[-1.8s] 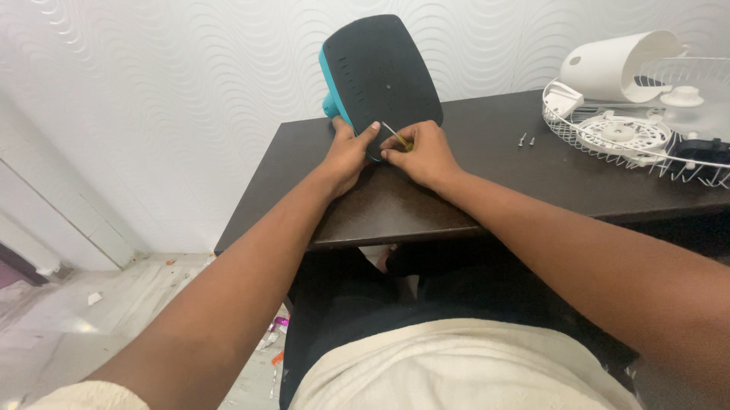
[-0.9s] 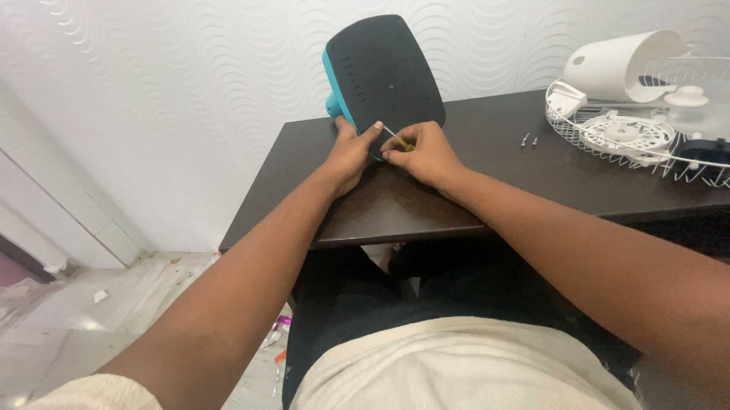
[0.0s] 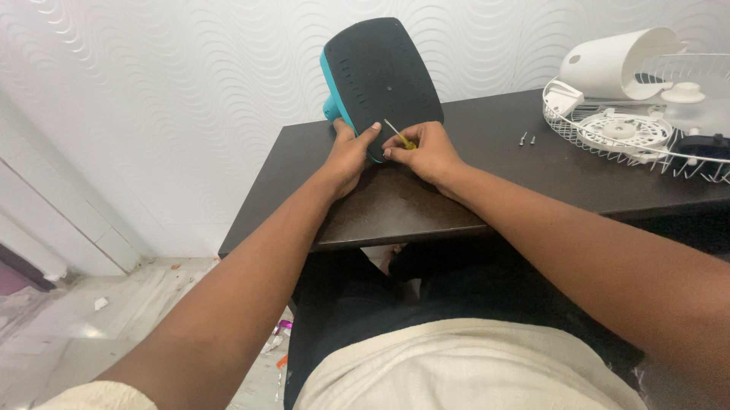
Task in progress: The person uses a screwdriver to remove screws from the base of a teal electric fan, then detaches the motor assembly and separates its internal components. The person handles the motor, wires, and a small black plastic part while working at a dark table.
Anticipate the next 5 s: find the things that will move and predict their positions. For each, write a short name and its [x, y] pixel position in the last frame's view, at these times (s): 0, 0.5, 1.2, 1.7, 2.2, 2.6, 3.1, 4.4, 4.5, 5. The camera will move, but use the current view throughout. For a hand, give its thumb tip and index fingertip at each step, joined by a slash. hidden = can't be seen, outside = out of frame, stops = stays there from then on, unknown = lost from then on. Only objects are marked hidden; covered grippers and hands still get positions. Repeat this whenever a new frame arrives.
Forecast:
right hand: [385, 155]/[386, 151] [382, 155]/[384, 152] [379, 157]/[393, 157] [409, 150]/[406, 145] [419, 144]/[404, 141] [414, 145]/[399, 142] [406, 136]/[394, 139] [403, 145]/[396, 127] stops

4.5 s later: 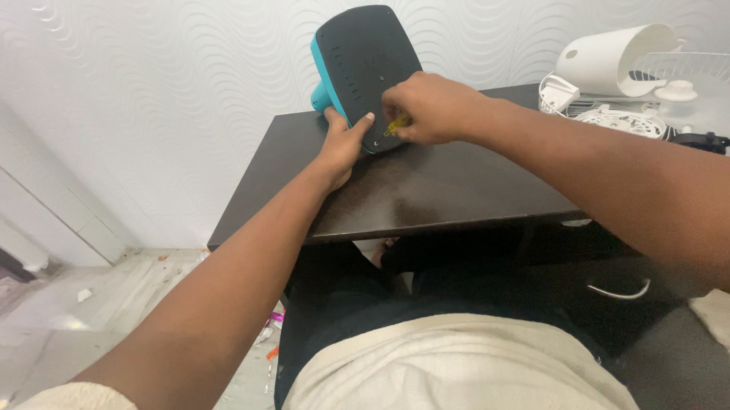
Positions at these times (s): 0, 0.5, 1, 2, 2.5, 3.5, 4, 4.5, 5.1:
right hand: [397, 136]/[397, 121] [399, 137]/[397, 121] [389, 136]/[405, 125] [395, 135]/[394, 125] [402, 144]/[393, 123] [390, 139]/[411, 138] [386, 145]/[395, 138] [388, 146]/[399, 136] [390, 146]/[396, 144]

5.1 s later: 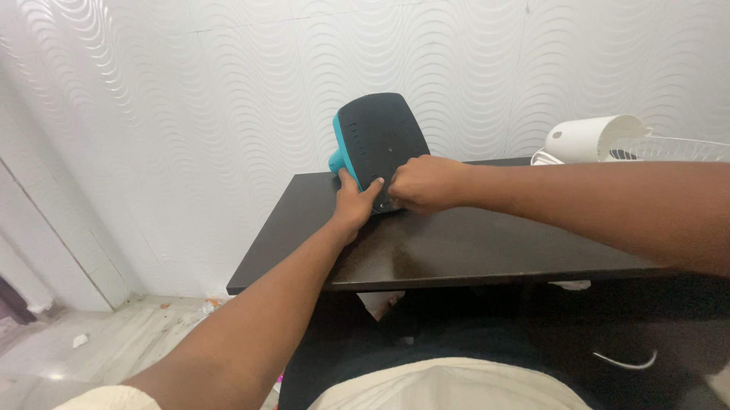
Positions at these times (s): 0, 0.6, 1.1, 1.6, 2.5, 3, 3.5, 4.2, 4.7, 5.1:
teal fan base with black bottom plate: [382, 150] [383, 150] [385, 153] [371, 153] [382, 151] [380, 153] [405, 158] [418, 157] stops
small yellow-handled screwdriver: hidden hidden [495, 206] [516, 202] [459, 188] [463, 185] [446, 187] [418, 187] stops
small silver screw: [381, 205] [378, 205] hidden hidden hidden [328, 160] [368, 135] [380, 127] [382, 126] [386, 124]
left hand: [379, 181]/[355, 172] [379, 180]/[357, 171] [370, 180]/[346, 174] [359, 168]/[327, 173] [376, 191]/[340, 161] [352, 162]/[343, 160] [398, 186]/[388, 175] [397, 182]/[393, 178] [392, 170]/[395, 176] [394, 172]/[395, 175]
right hand: [399, 205]/[404, 204] [395, 194]/[408, 210] [494, 214]/[503, 206] [508, 212]/[525, 198] [442, 206]/[456, 206] [444, 202]/[450, 201] [434, 204]/[433, 198] [406, 210]/[405, 204] [402, 203]/[402, 202] [404, 202]/[407, 201]

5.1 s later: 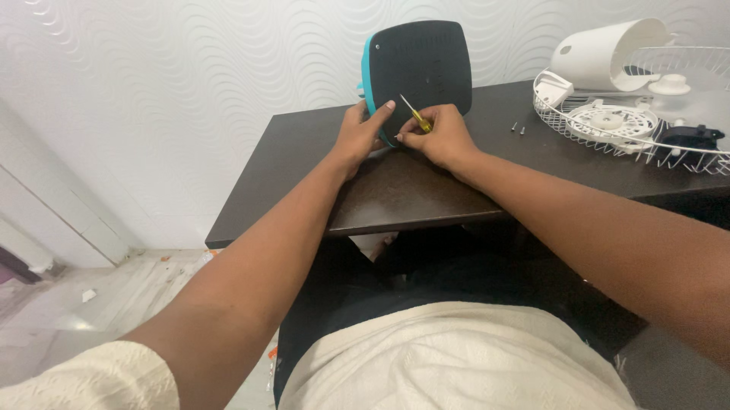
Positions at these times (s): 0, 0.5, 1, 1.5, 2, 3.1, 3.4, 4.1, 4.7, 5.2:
teal fan base with black bottom plate: [419, 81] [416, 82] [413, 83] [403, 80] stops
small yellow-handled screwdriver: [417, 115] [416, 119] [415, 122] [417, 118] [424, 130] [414, 133] [421, 131] [417, 121] stops
small silver screw: [378, 47] [376, 48] [376, 48] [366, 47] stops
left hand: [390, 104]/[391, 108] [392, 107]/[392, 109] [393, 106]/[392, 109] [386, 104]/[379, 105] stops
right hand: [402, 138]/[405, 137] [400, 138]/[405, 138] [401, 139]/[409, 140] [413, 130]/[420, 119] [422, 133]/[420, 128] [414, 129]/[425, 132] [412, 140]/[422, 131] [408, 136]/[419, 122] [409, 131]/[418, 124] [411, 133]/[421, 129]

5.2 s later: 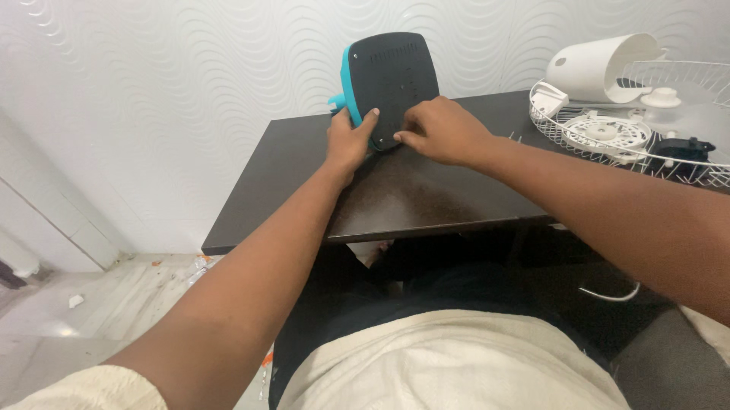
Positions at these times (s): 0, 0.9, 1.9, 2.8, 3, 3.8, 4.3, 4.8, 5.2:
right hand: [403, 141]/[413, 138] [400, 141]/[401, 133] [397, 144]/[405, 133] [399, 143]/[406, 134] [394, 143]/[413, 141] [391, 140]/[401, 137] [390, 132]/[404, 135] [390, 136]/[409, 144] [403, 149]/[399, 138]

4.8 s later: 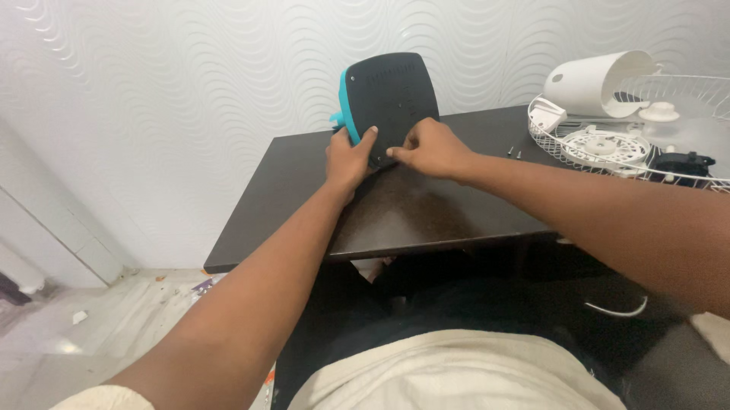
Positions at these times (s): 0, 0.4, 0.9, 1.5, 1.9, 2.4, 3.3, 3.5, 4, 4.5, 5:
teal fan base with black bottom plate: [389, 108] [396, 109] [394, 110] [400, 111] [367, 112] [368, 111] [370, 111] [373, 100] [347, 104] [381, 106] [380, 100]
small yellow-handled screwdriver: hidden [401, 156] [395, 162] [425, 160] [523, 141] [523, 142] [496, 149] [488, 152] [439, 156] [438, 146] [441, 140]
small silver screw: [351, 77] [351, 81] [350, 82] [354, 79] [314, 78] [313, 81] [315, 78] [330, 52] [307, 45] [353, 39] [357, 30]
small silver screw: [376, 158] [376, 162] [375, 163] [376, 163] hidden hidden hidden hidden [284, 132] [316, 125] [311, 113]
left hand: [374, 128]/[368, 133] [382, 128]/[373, 144] [380, 129]/[371, 144] [381, 128]/[371, 143] [337, 122]/[306, 128] [329, 119]/[303, 125] [359, 140]/[307, 112] [346, 121]/[294, 111] [310, 104]/[296, 107] [346, 119]/[338, 105] [344, 108]/[332, 115]
right hand: [392, 153]/[411, 160] [405, 167]/[402, 156] [395, 167]/[407, 164] [430, 163]/[438, 160] [517, 155]/[531, 153] [516, 167]/[538, 158] [493, 164]/[504, 158] [486, 167]/[492, 161] [426, 174]/[436, 164] [417, 166]/[422, 159] [418, 158]/[422, 156]

